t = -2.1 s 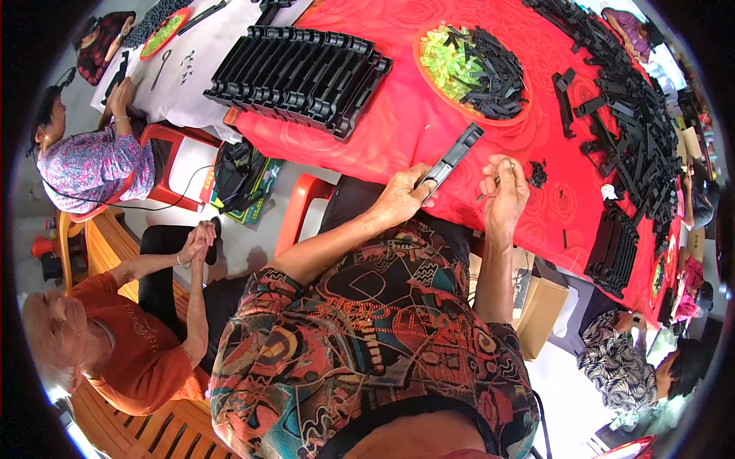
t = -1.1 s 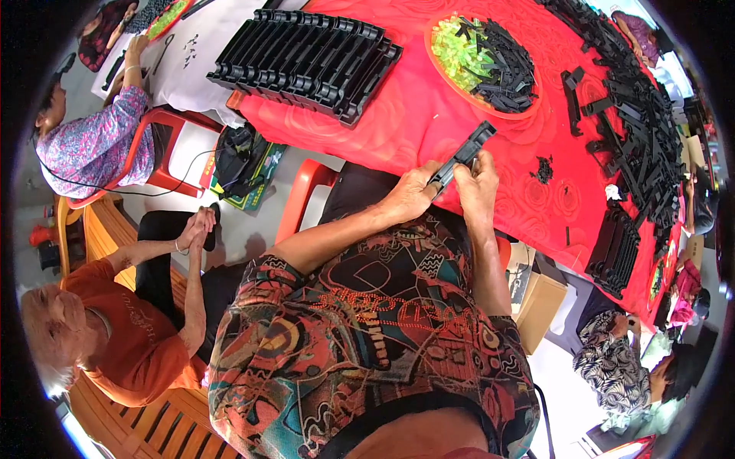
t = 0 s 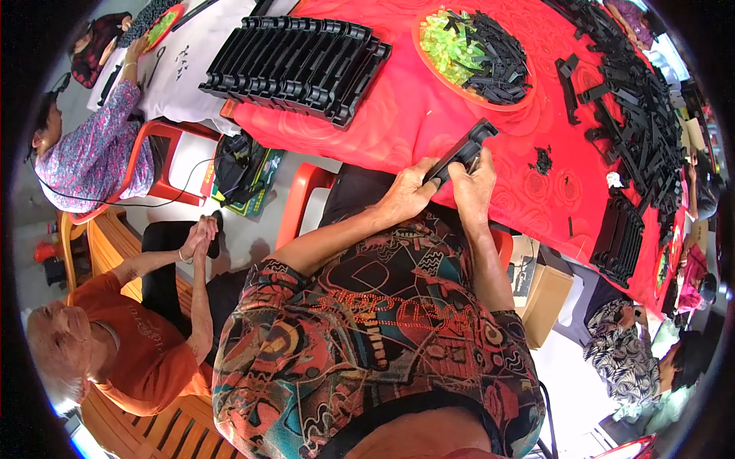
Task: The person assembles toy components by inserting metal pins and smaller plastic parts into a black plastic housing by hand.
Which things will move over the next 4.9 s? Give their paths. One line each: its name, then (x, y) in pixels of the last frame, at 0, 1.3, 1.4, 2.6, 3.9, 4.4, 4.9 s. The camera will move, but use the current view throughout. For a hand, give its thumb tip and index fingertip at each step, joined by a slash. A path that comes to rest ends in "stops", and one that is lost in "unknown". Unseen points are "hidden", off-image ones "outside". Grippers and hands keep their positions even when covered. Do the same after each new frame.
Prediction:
long black plastic housing: (461, 153) (455, 156) (455, 156) (434, 158) (424, 162) (419, 163) (413, 139)
thin metal pin tool: (473, 164) hidden hidden (483, 166) (440, 153) (465, 160) (488, 168)
left hand: (436, 179)/(444, 164) (443, 170)/(435, 185) (442, 170)/(434, 185) (424, 170)/(414, 188) (419, 172)/(405, 186) (420, 170)/(410, 186) (411, 163)/(387, 154)
right hand: (454, 161)/(463, 158) (474, 147)/(466, 160) (474, 147)/(465, 160) (520, 146)/(502, 138) (456, 130)/(448, 124) (444, 127)/(438, 122) (519, 143)/(513, 140)

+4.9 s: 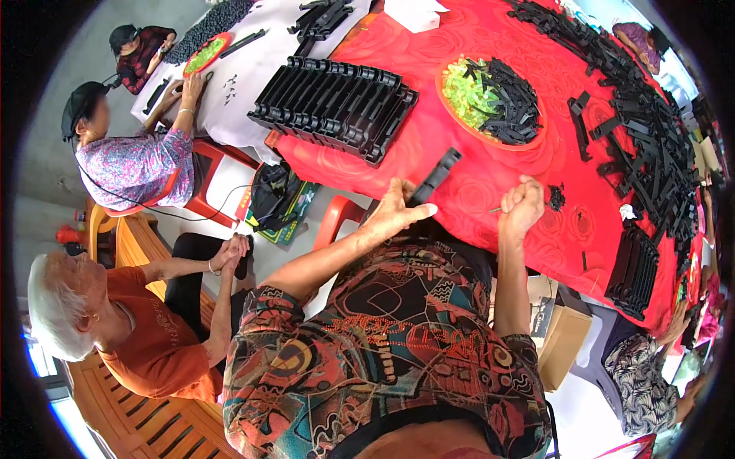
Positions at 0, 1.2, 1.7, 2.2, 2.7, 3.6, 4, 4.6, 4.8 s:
long black plastic housing: (434, 179) (403, 113) (391, 125) stops
long black plastic housing: (579, 126) (579, 126) (579, 126) (578, 132) (557, 170) (430, 144) (433, 146) (447, 149) (459, 155)
thin metal pin tool: (503, 207) (481, 215) (503, 221) (526, 228) (550, 235) (510, 164) (505, 153) (495, 137) (490, 165)
small translucent green plastic piece: hidden hidden hidden hidden hidden hidden hidden (471, 137) (463, 162)
left hand: (431, 201)/(411, 192) (415, 128)/(404, 119) (444, 179)/(436, 177) (444, 183)/(434, 183) (481, 210)/(475, 209) (426, 175)/(423, 167) (429, 174)/(426, 169) (436, 181)/(434, 171) (444, 188)/(445, 177)
right hand: (531, 181)/(525, 179) (499, 183)/(495, 182) (575, 160)/(577, 161) (574, 155)/(582, 162) (539, 217)/(549, 217) (501, 157)/(501, 147) (470, 118)/(461, 112) (476, 128)/(484, 121) (471, 155)/(479, 152)

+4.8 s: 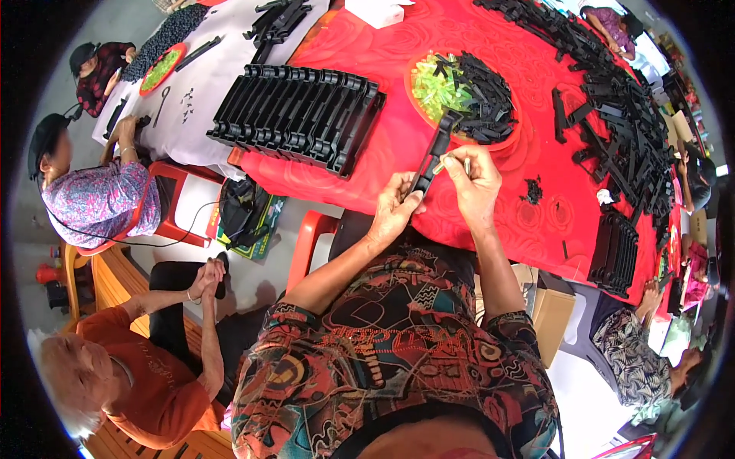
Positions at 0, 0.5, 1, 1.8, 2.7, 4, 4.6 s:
long black plastic housing: (433, 157) (445, 169) (447, 172) (451, 188) (450, 189) (445, 188) (444, 189)
thin metal pin tool: (467, 168) (456, 188) (452, 197) (464, 206) hidden hidden hidden
small translucent green plastic piece: (439, 166) (436, 183) (440, 186) hidden hidden hidden hidden
left hand: (420, 192)/(420, 180) (427, 209)/(432, 187) (428, 210)/(433, 187) (433, 222)/(437, 205) (429, 222)/(433, 211) (432, 215)/(431, 212) (428, 215)/(428, 211)
right hand: (448, 158)/(455, 155) (445, 180)/(450, 177) (445, 187)/(449, 179) (452, 199)/(461, 193) (446, 195)/(446, 200) (444, 192)/(442, 197) (436, 200)/(440, 201)

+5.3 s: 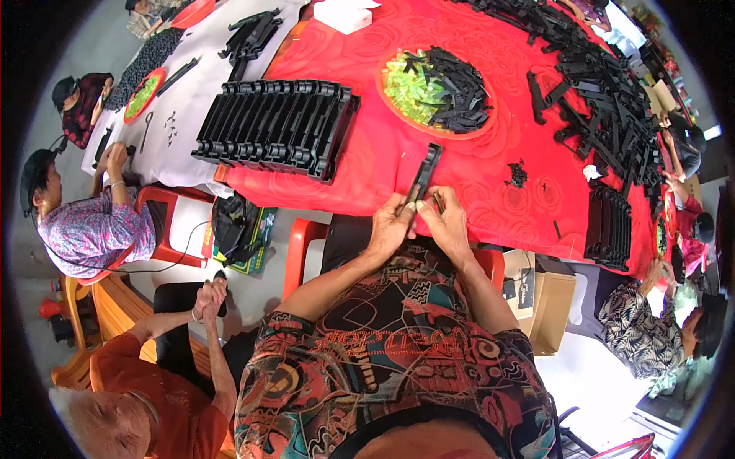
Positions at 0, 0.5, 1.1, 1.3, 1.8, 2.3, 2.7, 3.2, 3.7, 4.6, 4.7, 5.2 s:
long black plastic housing: (420, 184) (426, 195) (427, 190) (420, 180) (434, 170) stops
thin metal pin tool: (439, 202) (478, 135) (478, 110) (487, 143) (482, 182) (458, 193) (455, 192) (451, 191) (448, 190) hidden hidden hidden
small flat black plastic strip: hidden hidden hidden (489, 96) (489, 141) (445, 163) (437, 170) (427, 179) (416, 187) (398, 193) (400, 195) (407, 207)
left hand: (413, 205)/(414, 210) (413, 216)/(411, 220) (415, 216)/(411, 218) (410, 210)/(406, 209) (416, 169)/(405, 168) (434, 181)/(436, 182) (429, 195)/(431, 192) (420, 190)/(418, 190) (401, 183)/(401, 194) (390, 181)/(391, 191) (393, 184)/(394, 194) (403, 194)/(404, 206)
right hand: (423, 200)/(434, 192) (467, 130)/(471, 126) (459, 110)/(464, 106) (484, 106)/(488, 105) (491, 146)/(495, 144) (451, 168)/(454, 169) (460, 165)/(454, 187) (447, 175)/(442, 189) (431, 188)/(429, 185) (406, 193)/(406, 201) (402, 198)/(402, 207) (433, 189)/(432, 190)

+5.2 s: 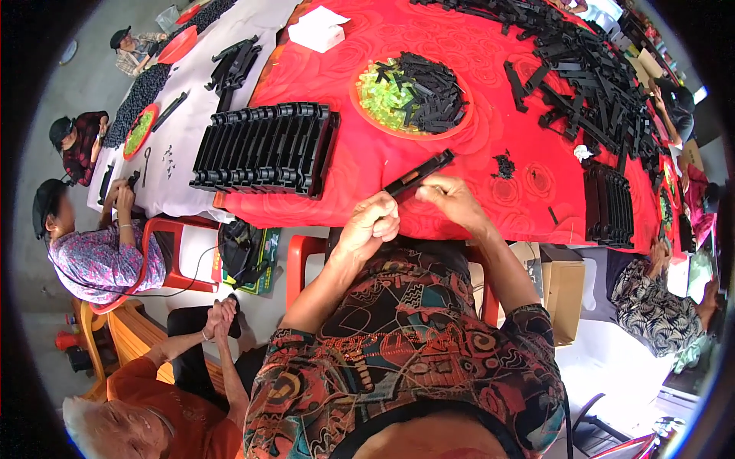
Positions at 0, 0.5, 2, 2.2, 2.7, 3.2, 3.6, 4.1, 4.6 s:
thin metal pin tool: hidden hidden hidden (444, 228) (458, 224) (468, 236) (467, 210) hidden hidden
small flat black plastic strip: (396, 213) (404, 224) (407, 223) (415, 219) (426, 208) (450, 200) (452, 191) hidden hidden
left hand: (388, 201)/(391, 212) (404, 211)/(406, 206) (398, 215)/(392, 225) (403, 211)/(395, 221) (410, 196)/(406, 206) (435, 188)/(432, 197) (437, 171)/(434, 179) (493, 160)/(494, 153) (431, 170)/(434, 161)
right hand: (420, 192)/(420, 194) (432, 111)/(441, 99) (419, 231)/(422, 224) (426, 225)/(429, 220) (435, 218)/(436, 216) (467, 202)/(457, 204) (458, 199)/(463, 195) (429, 218)/(428, 211) (434, 206)/(435, 201)

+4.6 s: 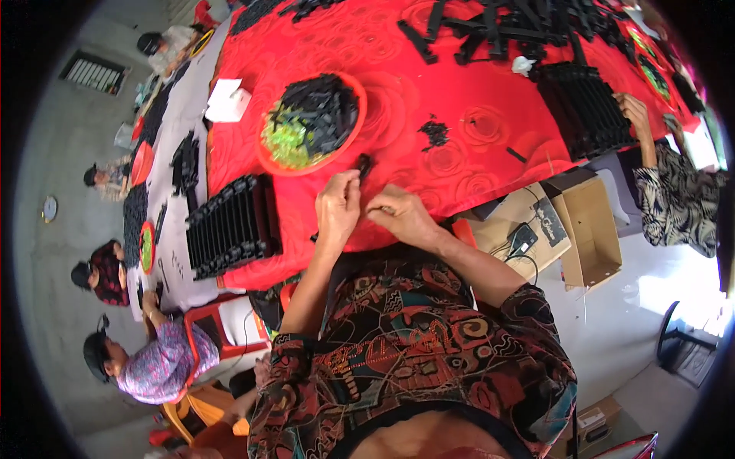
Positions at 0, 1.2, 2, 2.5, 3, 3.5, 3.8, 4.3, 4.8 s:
long black plastic housing: (353, 184) (367, 192) (369, 199) (368, 196) (369, 198) (364, 198) (360, 197) (365, 195) (367, 195)
thin metal pin tool: hidden (397, 206) (374, 210) (368, 216) (366, 212) (364, 213) (366, 200) (368, 204) (370, 208)
small flat black plastic strip: hidden (362, 211) (354, 220) (351, 225) (355, 224) hidden hidden hidden hidden
left hand: (356, 182)/(355, 172) (354, 226)/(357, 220) (362, 232)/(367, 228) (363, 230)/(367, 227) (363, 229)/(365, 234) (359, 230)/(361, 237) (356, 229)/(360, 237) (357, 230)/(362, 237) (355, 228)/(357, 229)
right hand: (374, 214)/(373, 209) (369, 203)/(368, 196) (359, 208)/(358, 203) (354, 212)/(355, 205) (357, 213)/(358, 204) (355, 215)/(354, 205) (352, 207)/(360, 176) (356, 206)/(364, 191) (357, 205)/(364, 189)

